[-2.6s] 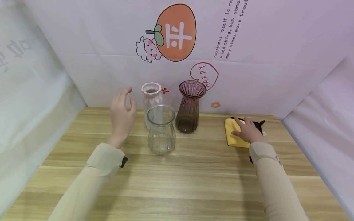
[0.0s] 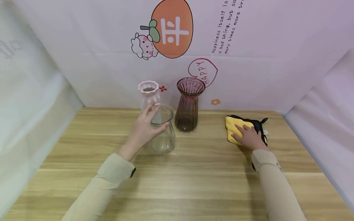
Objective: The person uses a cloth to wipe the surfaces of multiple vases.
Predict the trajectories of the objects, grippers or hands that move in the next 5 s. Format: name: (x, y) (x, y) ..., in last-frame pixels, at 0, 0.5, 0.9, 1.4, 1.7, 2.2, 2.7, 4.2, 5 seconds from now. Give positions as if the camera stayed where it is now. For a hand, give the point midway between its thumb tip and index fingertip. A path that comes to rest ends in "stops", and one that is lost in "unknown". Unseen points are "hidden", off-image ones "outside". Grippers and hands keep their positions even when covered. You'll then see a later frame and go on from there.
clear glass vase: (162, 130) (161, 129) (161, 129) (161, 129) (161, 129) (164, 129) (167, 130) (173, 130) (172, 130)
yellow cloth with black edging: (244, 130) (240, 129) (232, 122) (220, 121) (212, 120) (203, 125) (191, 126) (186, 131) (189, 136)
left hand: (168, 114) (168, 114) (167, 114) (166, 114) (166, 114) (169, 115) (174, 115) (180, 117) (180, 115)
right hand: (237, 130) (236, 129) (235, 119) (228, 114) (220, 114) (208, 121) (196, 123) (187, 130) (190, 139)

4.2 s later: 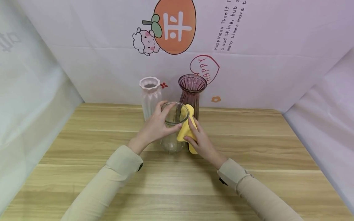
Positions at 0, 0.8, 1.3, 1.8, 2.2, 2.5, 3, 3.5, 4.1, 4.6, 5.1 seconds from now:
right hand: (189, 128) (191, 136) (193, 126) (188, 123) (187, 128) (188, 134) (188, 129) (188, 125) (189, 133) (191, 126) (189, 122)

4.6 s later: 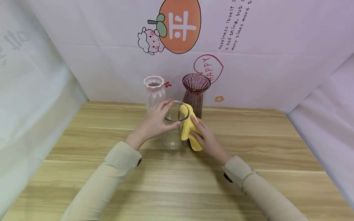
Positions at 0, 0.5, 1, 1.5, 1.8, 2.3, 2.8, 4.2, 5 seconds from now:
right hand: (194, 125) (192, 121) (193, 128) (195, 126) (194, 122) (189, 125) (190, 133) (189, 126) (191, 121)

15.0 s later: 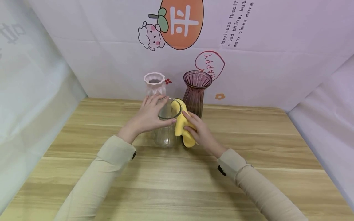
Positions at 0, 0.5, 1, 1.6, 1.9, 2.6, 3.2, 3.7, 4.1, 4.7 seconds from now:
clear glass vase: (168, 124) (167, 124) (167, 123) (167, 124) (166, 124) (165, 124) (162, 124) (155, 124) (149, 123) (141, 120)
yellow cloth with black edging: (184, 123) (185, 126) (186, 128) (182, 124) (184, 126) (184, 130) (187, 128) (195, 126) (202, 125) (218, 123)
right hand: (187, 120) (186, 125) (186, 125) (184, 121) (184, 124) (184, 128) (189, 125) (200, 122) (209, 123) (225, 119)

